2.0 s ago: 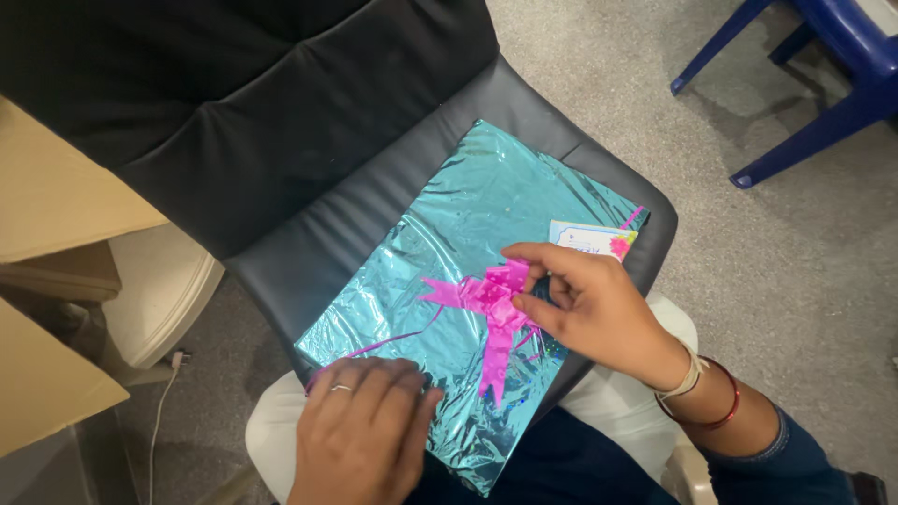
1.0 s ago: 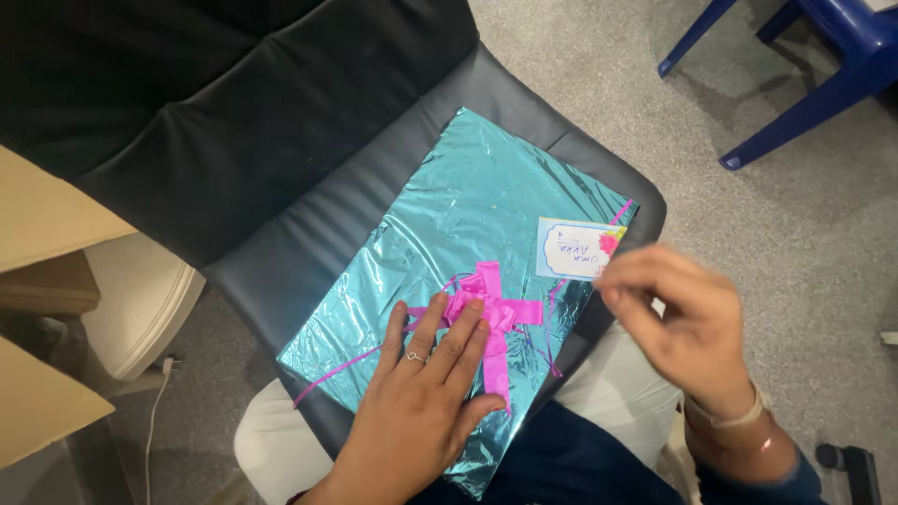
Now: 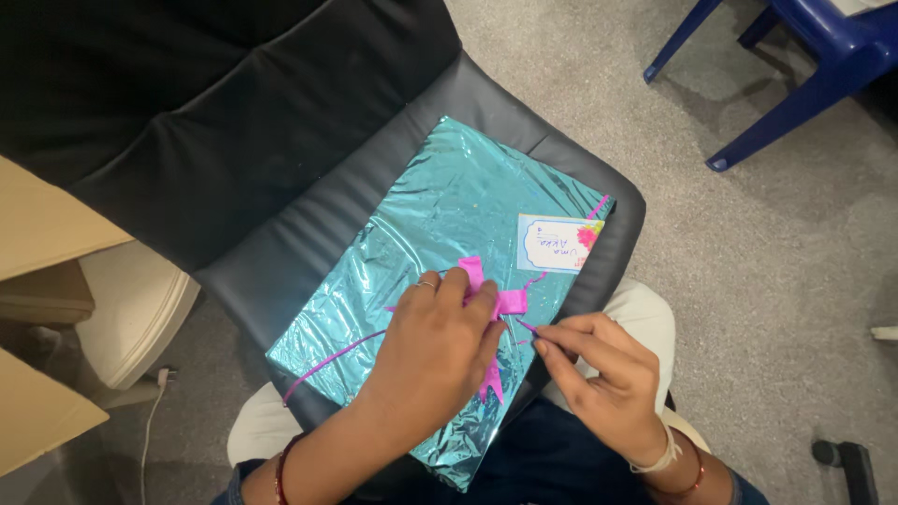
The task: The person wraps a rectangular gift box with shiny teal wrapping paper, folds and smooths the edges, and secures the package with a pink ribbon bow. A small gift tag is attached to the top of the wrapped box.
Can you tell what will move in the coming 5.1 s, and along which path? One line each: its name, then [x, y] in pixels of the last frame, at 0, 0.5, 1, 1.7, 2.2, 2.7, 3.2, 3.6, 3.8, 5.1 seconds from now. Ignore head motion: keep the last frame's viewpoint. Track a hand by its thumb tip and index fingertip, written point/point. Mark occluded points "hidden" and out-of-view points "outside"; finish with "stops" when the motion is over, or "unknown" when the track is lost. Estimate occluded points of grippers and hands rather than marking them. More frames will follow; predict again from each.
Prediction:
pink ribbon bow: [477, 297] [476, 307] [476, 305] [479, 302] [470, 298] [501, 342] [519, 285] [526, 273] [526, 271] [520, 268]
left hand: [500, 333]/[490, 293] [492, 329]/[478, 299] [492, 339]/[479, 301] [498, 358]/[489, 313] [458, 343]/[451, 318] [539, 375]/[523, 351] [482, 338]/[475, 298] [510, 359]/[524, 304] [528, 365]/[524, 306] [536, 377]/[515, 296]
right hand: [541, 346]/[543, 327] [521, 326]/[525, 314] [494, 351]/[498, 344] [551, 338]/[555, 302] [558, 344]/[559, 324] [552, 418]/[532, 333] [536, 262]/[534, 249] [525, 251]/[517, 218] [533, 236]/[534, 180] [557, 329]/[532, 285]

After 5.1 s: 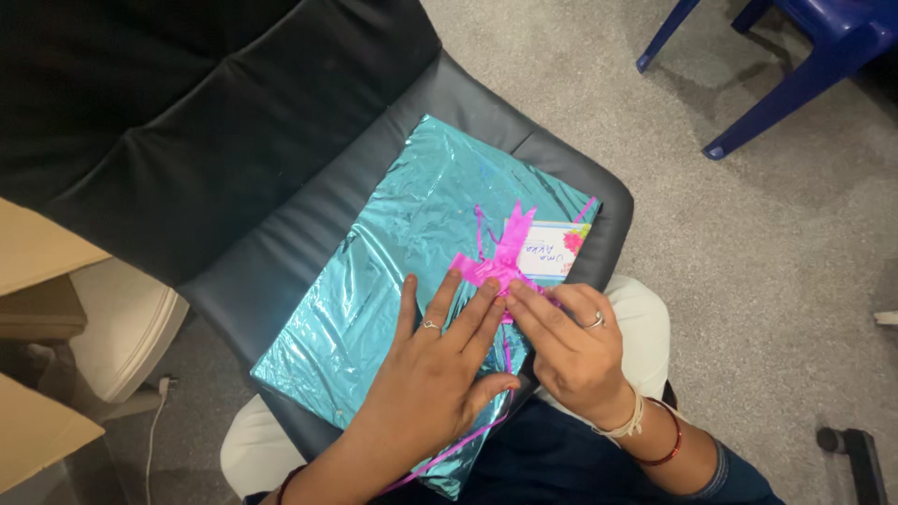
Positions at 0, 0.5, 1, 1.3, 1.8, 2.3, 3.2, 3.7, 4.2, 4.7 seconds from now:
pink ribbon bow: [501, 275] [490, 278] [489, 277] [486, 278] [486, 277] [484, 274] [487, 267] [487, 271] [482, 277] [484, 290]
left hand: [519, 386]/[496, 303] [457, 382]/[416, 290] [402, 501]/[358, 479] [368, 480]/[360, 471] [329, 458]/[325, 461] outside [230, 338]/[223, 334] [214, 374]/[218, 365] [228, 493]/[225, 485] [347, 410]/[334, 391]
right hand: [541, 335]/[513, 293] [540, 334]/[502, 294] [537, 325]/[500, 297] [541, 328]/[499, 298] [539, 325]/[498, 297] [535, 323]/[496, 295] [538, 325]/[501, 290] [536, 330]/[499, 290] [539, 318]/[500, 291] [536, 280]/[511, 259]

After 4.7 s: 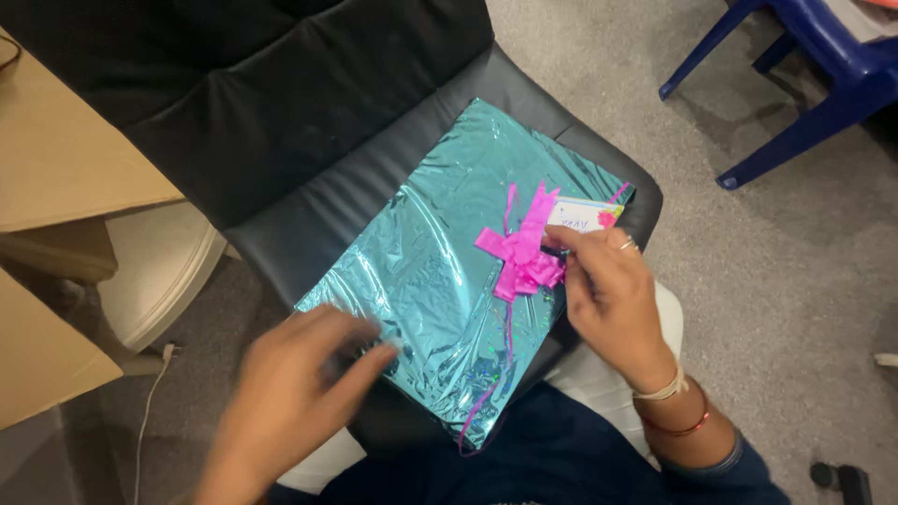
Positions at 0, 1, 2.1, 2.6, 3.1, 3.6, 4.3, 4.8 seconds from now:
teal foil-wrapped gift box: [467, 268] [467, 268] [467, 268] [467, 268] [467, 268] [467, 268] [488, 274] [491, 270]
pink ribbon bow: [522, 257] [424, 246] [392, 220] [396, 209] [462, 126] [477, 142] [491, 136] [458, 116]
left hand: [379, 361]/[366, 345] [416, 241]/[400, 245] [376, 213]/[367, 208] [381, 198]/[374, 195] [451, 112]/[443, 105] [471, 131]/[467, 111] [479, 128]/[448, 126] [443, 109]/[433, 133]
right hand: [572, 252]/[552, 227] [583, 268]/[588, 222] [542, 238]/[530, 218] [563, 220]/[550, 198] [610, 219]/[610, 189] [643, 222]/[658, 187] [599, 313]/[642, 258] [576, 285]/[584, 220]

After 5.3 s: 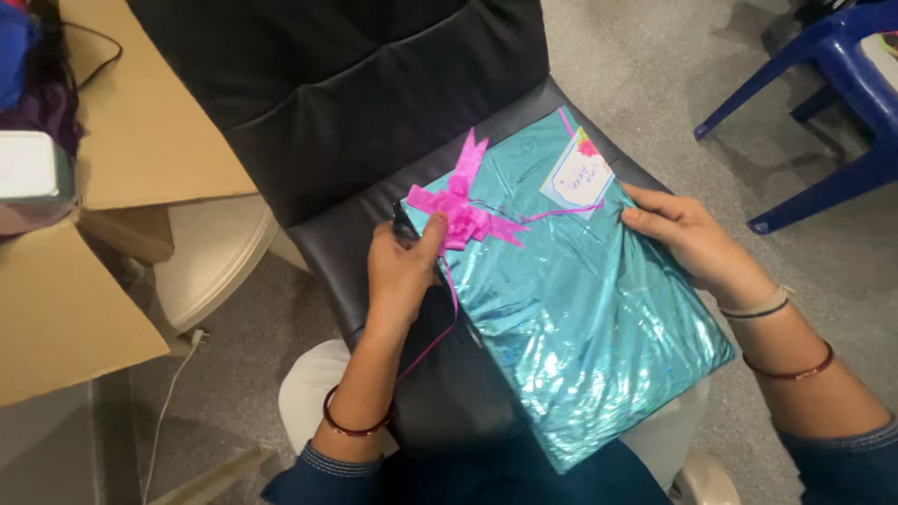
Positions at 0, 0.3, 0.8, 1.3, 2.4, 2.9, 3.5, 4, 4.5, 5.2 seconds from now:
teal foil-wrapped gift box: [564, 281] [560, 284] [554, 297] stops
pink ribbon bow: [456, 217] [455, 222] [452, 238] [450, 238] [438, 234] [444, 242] [442, 241] [445, 240] [451, 234] [443, 232]
left hand: [440, 214]/[425, 229] [444, 221]/[430, 250] [434, 237]/[390, 213] [441, 254]/[444, 228] [421, 276]/[424, 208] [399, 281]/[422, 209] [432, 258]/[425, 222] [410, 275]/[440, 234] [442, 240]/[441, 225] [433, 238]/[423, 213]
right hand: [625, 214]/[605, 192] [607, 211]/[595, 196] [552, 244]/[534, 222] [519, 249]/[517, 235] [476, 272]/[447, 239] [463, 388]/[427, 351] [559, 441]/[535, 410] outside/[526, 486] [500, 494]/[495, 455] [504, 486]/[498, 460]

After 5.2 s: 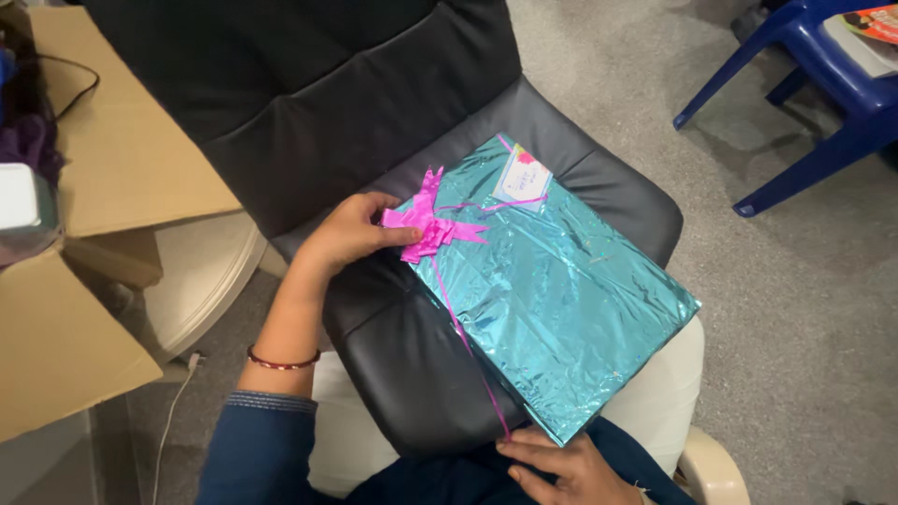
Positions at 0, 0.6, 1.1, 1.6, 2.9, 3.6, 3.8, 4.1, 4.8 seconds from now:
pink ribbon bow: [427, 230] [449, 226] [469, 227] [490, 261] [559, 337] [575, 348] [577, 347] [570, 342] [560, 339]
left hand: [417, 236]/[405, 213] [437, 231]/[418, 172] [464, 240]/[458, 207] [481, 271]/[473, 256] [555, 386]/[564, 350] [547, 397]/[561, 348] [544, 396]/[563, 353] [556, 400]/[567, 354] [577, 452]/[561, 355]
right hand: [513, 474]/[505, 448] [513, 474]/[502, 452] [522, 484]/[509, 460] [523, 491]/[511, 472] outside [676, 463]/[678, 468] [634, 433]/[613, 419] [582, 458]/[567, 464] [542, 440]/[530, 446]

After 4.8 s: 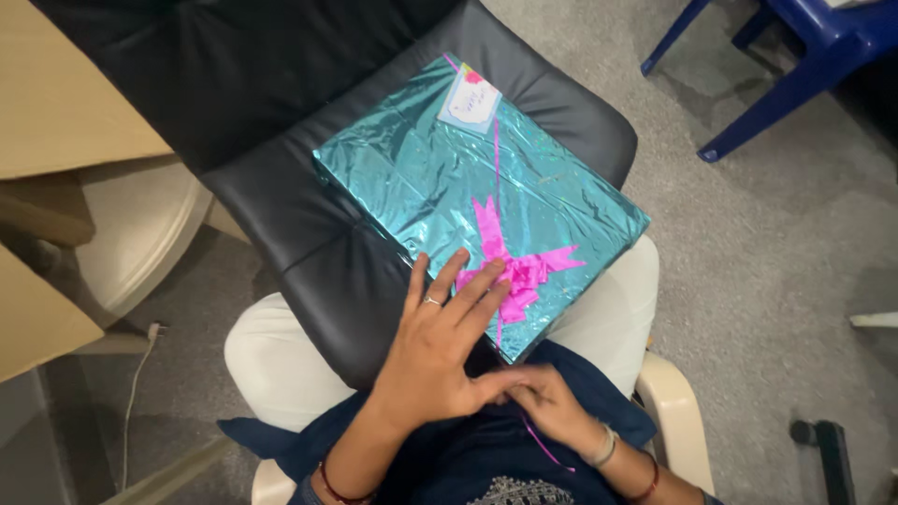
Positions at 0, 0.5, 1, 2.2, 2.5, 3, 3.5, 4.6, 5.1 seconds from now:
pink ribbon bow: [516, 279] [514, 278] [516, 279] [544, 235] [550, 225] [547, 230] [548, 232] [563, 221] [580, 202]
left hand: [522, 379]/[506, 283] [502, 377]/[506, 283] [482, 369]/[507, 283] outside outside outside outside outside outside
right hand: [503, 383]/[492, 390] [498, 382]/[491, 369] [573, 369]/[570, 349] unknown

